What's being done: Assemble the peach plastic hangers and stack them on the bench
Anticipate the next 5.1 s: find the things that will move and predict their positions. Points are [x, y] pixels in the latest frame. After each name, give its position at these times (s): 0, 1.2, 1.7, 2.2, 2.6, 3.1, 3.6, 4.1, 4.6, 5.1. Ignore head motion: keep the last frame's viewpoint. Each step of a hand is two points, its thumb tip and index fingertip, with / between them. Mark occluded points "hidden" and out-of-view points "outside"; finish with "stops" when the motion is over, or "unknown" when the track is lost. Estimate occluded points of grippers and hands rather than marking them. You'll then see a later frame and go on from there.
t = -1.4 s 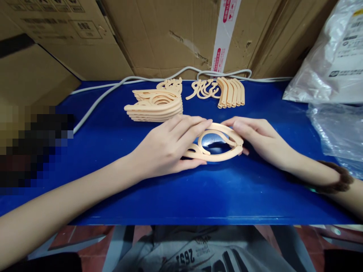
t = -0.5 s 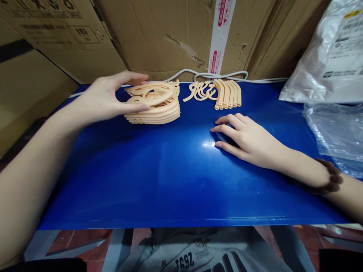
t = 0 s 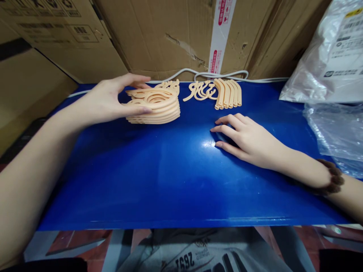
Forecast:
left hand: [153, 109]/[149, 79] [154, 112]/[150, 79] [154, 112]/[150, 80] [157, 116]/[149, 78] [156, 116]/[149, 76] [157, 115]/[149, 77] [157, 117]/[149, 77] [157, 116]/[150, 78] [157, 118]/[150, 78] [189, 139]/[199, 105]

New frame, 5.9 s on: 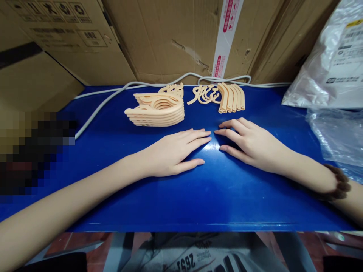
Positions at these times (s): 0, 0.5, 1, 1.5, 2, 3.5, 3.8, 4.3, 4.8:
curved peach hanger arm: [222, 97] [222, 97] [225, 97] [223, 127] [213, 154] [212, 154] [212, 156] [215, 159] [221, 159]
curved peach hanger arm: [226, 97] [226, 97] [228, 97] [227, 125] [213, 148] [212, 148] [212, 151] [216, 153] [220, 151]
peach hanger hook: hidden hidden hidden hidden hidden [208, 130] [209, 136] [209, 139] [221, 110]
right hand: [221, 148]/[215, 133] [228, 115]/[226, 109] [222, 92]/[231, 86] [224, 129]/[218, 113] [197, 140]/[203, 128] [214, 133]/[215, 137] [214, 141]/[220, 144] [212, 126]/[205, 126] [212, 120]/[212, 119]

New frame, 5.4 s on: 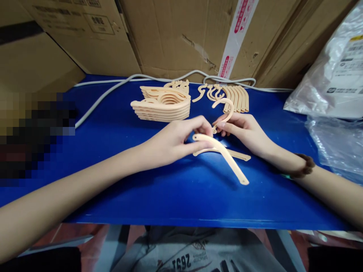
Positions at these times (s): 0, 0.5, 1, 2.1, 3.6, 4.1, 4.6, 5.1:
curved peach hanger arm: [224, 153] [193, 127] [182, 139] [188, 138] [186, 138] [185, 139] stops
left hand: [212, 143]/[208, 141] [205, 117]/[200, 129] [204, 139]/[193, 143] [205, 140]/[205, 133] [211, 144]/[206, 132] stops
right hand: [216, 125]/[215, 128] [216, 128]/[215, 130] [219, 123]/[217, 124] [221, 122]/[216, 105] [218, 127]/[218, 109] [218, 126]/[217, 108] [218, 126]/[216, 108] [218, 125]/[219, 105]

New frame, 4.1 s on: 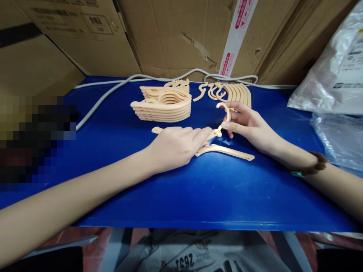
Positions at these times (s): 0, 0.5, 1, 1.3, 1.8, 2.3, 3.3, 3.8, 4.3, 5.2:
left hand: [212, 143]/[206, 131] [211, 143]/[207, 130] [211, 143]/[206, 131] [210, 142]/[203, 134] [205, 137]/[202, 131] [207, 140]/[204, 132] [210, 143]/[203, 135] [206, 143]/[201, 136] [209, 145]/[202, 140] [208, 145]/[202, 139]
right hand: [220, 125]/[219, 107] [220, 126]/[217, 107] [220, 125]/[220, 103] [220, 124]/[221, 104] [223, 121]/[225, 100] [223, 124]/[225, 101] [223, 128]/[224, 106] [221, 126]/[225, 105] [221, 125]/[220, 105] [220, 127]/[218, 106]

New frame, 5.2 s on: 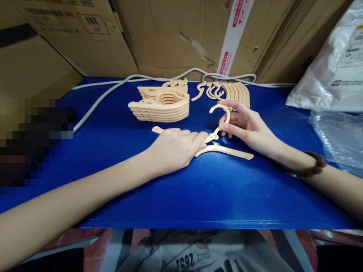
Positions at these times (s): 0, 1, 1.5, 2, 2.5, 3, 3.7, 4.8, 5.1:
curved peach hanger arm: [184, 141] [182, 138] [184, 137] [185, 144] [181, 154] stops
curved peach hanger arm: [224, 150] [226, 154] [233, 142] [236, 143] [232, 146] [232, 147] [231, 147] stops
peach hanger hook: [226, 119] [216, 97] [209, 91] [209, 97] [209, 114] [209, 116] [210, 119] stops
left hand: [207, 144]/[201, 139] [202, 131]/[207, 124] [208, 120]/[215, 117] [209, 120]/[218, 121] [211, 132]/[218, 130] [207, 135]/[216, 132] [209, 138]/[217, 136] [208, 134]/[214, 140] [208, 133]/[214, 138]
right hand: [219, 126]/[217, 105] [210, 155]/[207, 143] [221, 140]/[219, 145] [223, 138]/[220, 137] [215, 146]/[223, 144] [213, 147]/[223, 143] [213, 146]/[221, 144] [208, 143]/[222, 150] [209, 143]/[219, 150]

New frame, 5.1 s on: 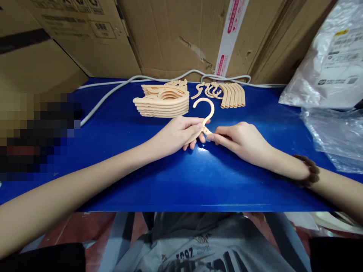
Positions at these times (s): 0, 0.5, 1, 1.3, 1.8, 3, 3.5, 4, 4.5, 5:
curved peach hanger arm: [181, 144] [182, 144] [175, 144] [175, 140] [177, 139] [179, 138] [181, 136] [188, 139] [196, 143] [201, 136]
curved peach hanger arm: [227, 141] [228, 141] [228, 141] [228, 137] [229, 130] [217, 114] [215, 118] [216, 116] [215, 115] [212, 118]
peach hanger hook: [210, 111] [211, 113] [211, 117] [218, 117] [214, 116] [213, 116] [210, 116] [212, 116] [213, 118] [214, 123]
left hand: [206, 125]/[212, 131] [207, 128]/[210, 138] [202, 132]/[201, 138] [203, 138]/[201, 131] [206, 136]/[196, 135] [205, 135]/[196, 137] [208, 139]/[196, 137] [210, 144]/[200, 140] [211, 146]/[205, 143] [210, 139]/[205, 135]
right hand: [207, 135]/[217, 143] [207, 135]/[217, 144] [207, 136]/[220, 145] [209, 140]/[223, 141] [212, 133]/[215, 125] [215, 124]/[215, 121] [213, 126]/[208, 118] [216, 120]/[214, 123] [222, 124]/[215, 122] [221, 120]/[212, 124]

